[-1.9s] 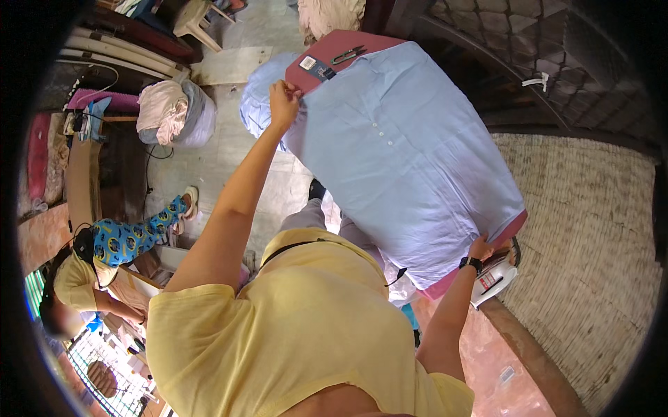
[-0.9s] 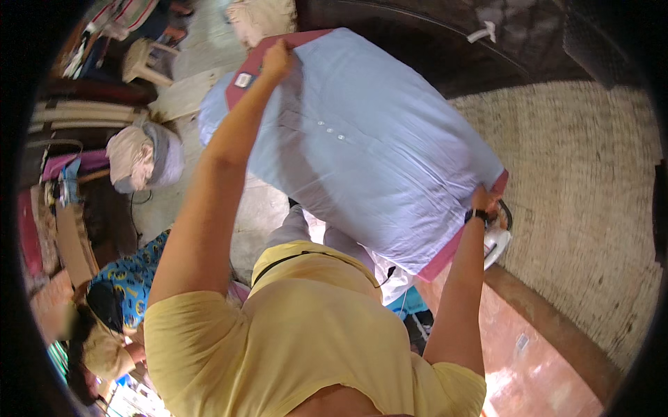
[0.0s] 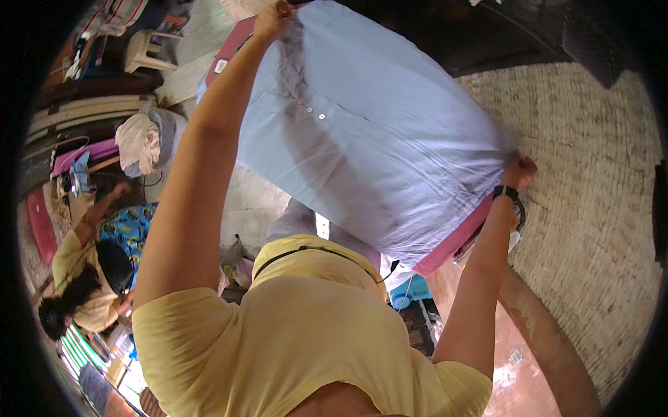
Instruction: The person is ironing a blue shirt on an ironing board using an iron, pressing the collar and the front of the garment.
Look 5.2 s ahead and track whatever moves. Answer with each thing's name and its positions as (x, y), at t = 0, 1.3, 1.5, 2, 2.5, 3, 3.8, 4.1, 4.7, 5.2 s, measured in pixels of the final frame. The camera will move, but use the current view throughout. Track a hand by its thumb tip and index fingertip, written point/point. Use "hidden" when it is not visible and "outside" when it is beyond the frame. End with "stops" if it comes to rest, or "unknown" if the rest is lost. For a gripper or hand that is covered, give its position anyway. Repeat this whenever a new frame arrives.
light blue buttoned shirt: (363, 132) (371, 127) (371, 126) (369, 131) (372, 127) (370, 132) (372, 136) (367, 132) (370, 136) (377, 132)
left hand: (285, 15)/(285, 10) (235, 107)/(229, 111) (236, 116)/(229, 122) (244, 99)/(234, 94) (286, 62)/(279, 53) (417, 209)/(434, 203) (444, 220)/(462, 210) (445, 159)/(459, 138) (323, 103)/(319, 91) (283, 81)/(272, 76)
right hand: (515, 152)/(524, 159) (435, 243)/(444, 250) (425, 247)/(437, 255) (434, 250)/(449, 251) (470, 193)/(477, 194) (485, 181)/(489, 182) (504, 167)/(512, 167) (489, 162)/(505, 157) (459, 199)/(469, 195) (456, 195)/(469, 189)

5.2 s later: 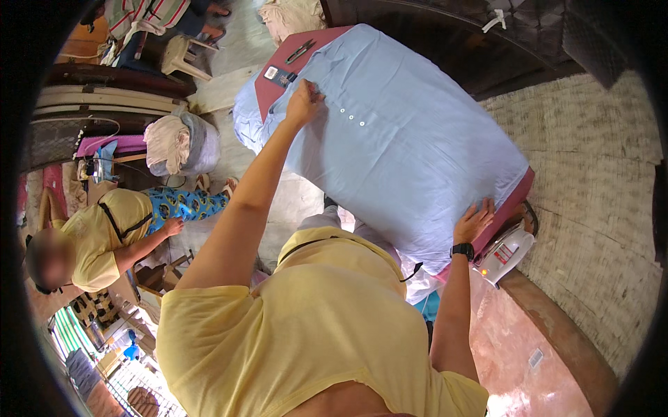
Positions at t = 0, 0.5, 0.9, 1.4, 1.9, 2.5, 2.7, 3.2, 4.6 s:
white electric iron: (505, 253) (505, 253) (505, 253) (505, 253) (505, 253) (501, 253) (501, 254) (478, 225) (485, 233)
left hand: (321, 94)/(312, 89) (324, 81)/(313, 80) (343, 88)/(338, 80) (460, 222)/(477, 215) (460, 230)/(477, 220) (463, 229)/(481, 217) (475, 218)/(486, 197) (459, 166)/(463, 155) (321, 78)/(309, 78)
right hand: (475, 203)/(486, 198) (472, 206)/(489, 201) (484, 212)/(498, 208) (482, 209)/(487, 214) (481, 216)/(487, 208) (523, 237)/(524, 247) (516, 234)/(530, 238) (489, 208)/(512, 220) (484, 226)/(503, 216)

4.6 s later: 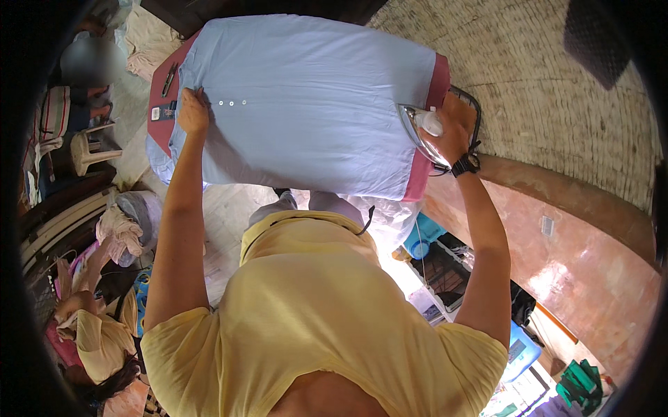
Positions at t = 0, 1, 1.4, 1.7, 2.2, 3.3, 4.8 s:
white electric iron: (428, 136) (410, 122) (390, 117) (379, 112) (377, 107) (389, 123) (330, 87)
right hand: (422, 129)/(435, 111) (403, 130)/(405, 107) (385, 124)/(389, 100) (373, 118)/(379, 94) (370, 115)/(374, 90) (380, 107)/(409, 98) (324, 89)/(328, 66)

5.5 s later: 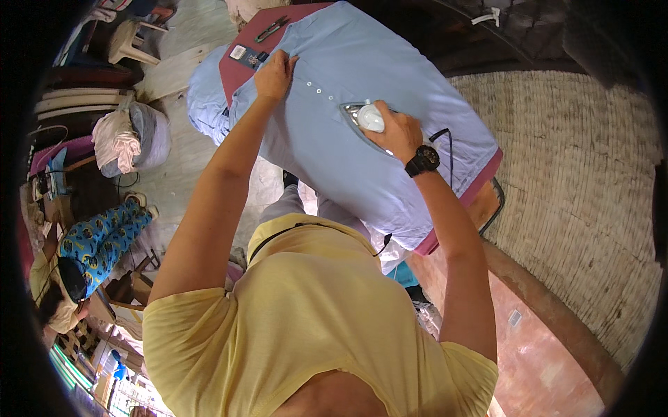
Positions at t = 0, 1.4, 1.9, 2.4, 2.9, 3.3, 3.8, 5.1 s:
white electric iron: (373, 125) (317, 65) (320, 67) (316, 67) (352, 130) (332, 130) (292, 116) (302, 136)
left hand: (297, 58)/(284, 60) (279, 62)/(274, 58) (279, 65)/(272, 60) (278, 64)/(271, 59) (279, 82)/(269, 80) (276, 78)/(268, 75) (268, 78)/(268, 73) (290, 84)/(302, 65)
right hand: (366, 125)/(377, 107) (308, 68)/(312, 42) (315, 68)/(316, 42) (312, 67)/(316, 43) (340, 125)/(358, 106) (319, 128)/(337, 107) (275, 98)/(297, 88) (294, 119)/(317, 114)

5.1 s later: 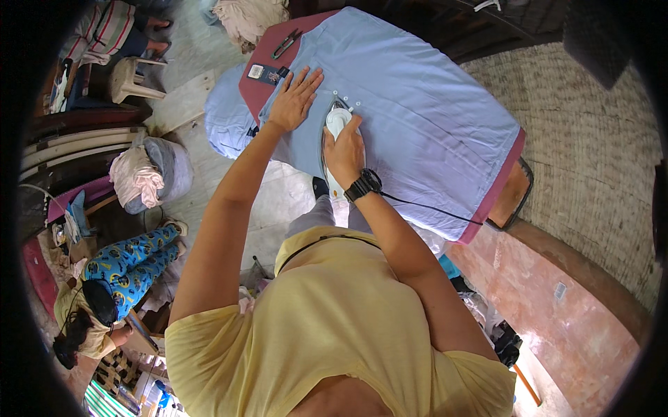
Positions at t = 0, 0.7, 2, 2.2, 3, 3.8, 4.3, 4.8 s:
white electric iron: (338, 143) (349, 139) (388, 119) (440, 141) (454, 150) (427, 130) (422, 128) (404, 115)
right hand: (327, 127)/(350, 120) (339, 128)/(363, 122) (381, 115)/(395, 95) (429, 147)/(443, 126) (444, 151)/(460, 142) (415, 138)/(434, 121) (412, 129)/(429, 118) (392, 114)/(411, 103)

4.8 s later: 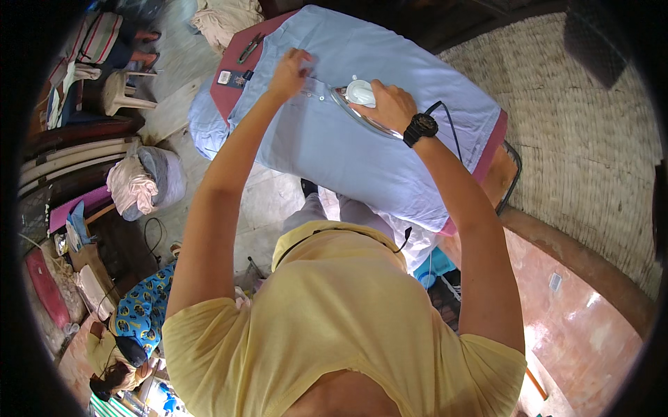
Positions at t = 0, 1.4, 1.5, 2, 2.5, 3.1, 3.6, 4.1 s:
light blue buttoned shirt: (367, 118) (367, 118) (367, 118) (367, 118) (351, 119) (357, 120) (362, 120) (362, 123)
white electric iron: (367, 106) (459, 161) (455, 169) (497, 193) (496, 188) (500, 190) stops
left hand: (305, 69)/(304, 60) (370, 133)/(375, 108) (369, 133)/(374, 108) (330, 76)/(330, 58) (276, 41)/(258, 26) (259, 35)/(247, 28) (263, 35)/(251, 29) (265, 15)/(265, 19)
right hand: (354, 106)/(374, 93) (462, 143)/(474, 160) (461, 147)/(470, 164) (503, 171)/(507, 185) (503, 167)/(509, 179) (466, 145)/(472, 145) (484, 129)/(491, 133) (498, 109)/(501, 114)

